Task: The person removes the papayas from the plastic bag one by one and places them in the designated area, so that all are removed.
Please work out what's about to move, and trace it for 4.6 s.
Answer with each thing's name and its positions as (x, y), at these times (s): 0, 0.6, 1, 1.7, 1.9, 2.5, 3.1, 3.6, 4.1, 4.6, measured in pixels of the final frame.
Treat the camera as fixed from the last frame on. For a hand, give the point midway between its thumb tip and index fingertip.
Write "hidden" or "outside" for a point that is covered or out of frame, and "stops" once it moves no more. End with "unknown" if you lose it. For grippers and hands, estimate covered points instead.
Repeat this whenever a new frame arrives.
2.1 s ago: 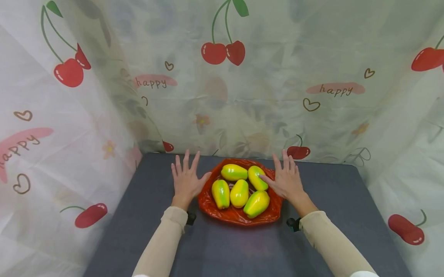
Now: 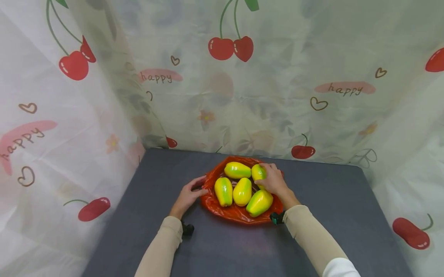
yellow-green papaya: (259, 175) (259, 175) (260, 175) (263, 173) (265, 174) (282, 173) (299, 175) (302, 176) stops
right hand: (256, 171) (257, 171) (258, 170) (262, 168) (265, 168) (283, 168) (299, 170) (303, 172) stops

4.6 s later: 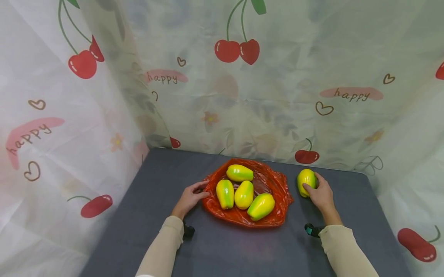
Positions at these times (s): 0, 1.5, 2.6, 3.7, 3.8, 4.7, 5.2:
yellow-green papaya: (262, 206) (262, 206) (262, 206) (262, 206) (260, 208) (262, 202) (267, 191)
right hand: (307, 177) (286, 173) (256, 191) (256, 206) (257, 205) (259, 199) (264, 189)

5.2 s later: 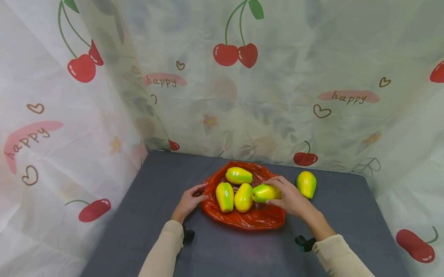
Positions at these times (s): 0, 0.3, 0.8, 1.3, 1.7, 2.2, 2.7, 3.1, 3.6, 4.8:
yellow-green papaya: (266, 193) (270, 188) (279, 181) (289, 178) (296, 177) (306, 176) (315, 179) (324, 181) (330, 186) (330, 197)
right hand: (263, 191) (266, 187) (276, 178) (286, 177) (293, 174) (302, 174) (313, 176) (322, 178) (329, 182) (328, 194)

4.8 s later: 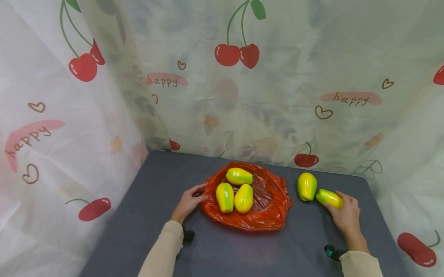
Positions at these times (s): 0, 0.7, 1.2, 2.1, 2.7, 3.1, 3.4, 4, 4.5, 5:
right hand: (329, 196) (329, 195) (330, 188) (308, 177) (292, 180) unknown

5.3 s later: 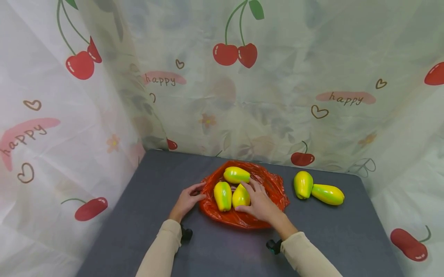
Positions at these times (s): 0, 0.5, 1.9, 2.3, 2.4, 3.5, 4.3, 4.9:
yellow-green papaya: (241, 197) (241, 197) (241, 196) (242, 193) (242, 193) (258, 188) (280, 193) (301, 200)
right hand: (238, 192) (236, 194) (237, 195) (237, 193) (238, 192) (253, 186) (274, 190) (294, 196)

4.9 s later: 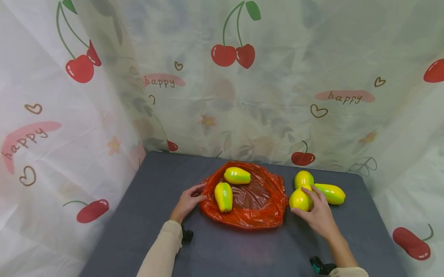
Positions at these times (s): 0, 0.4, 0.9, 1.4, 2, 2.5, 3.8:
yellow-green papaya: (301, 199) (308, 203) (308, 207) stops
right hand: (294, 196) (301, 199) (301, 204) (300, 207) (299, 206) (300, 204) (299, 195)

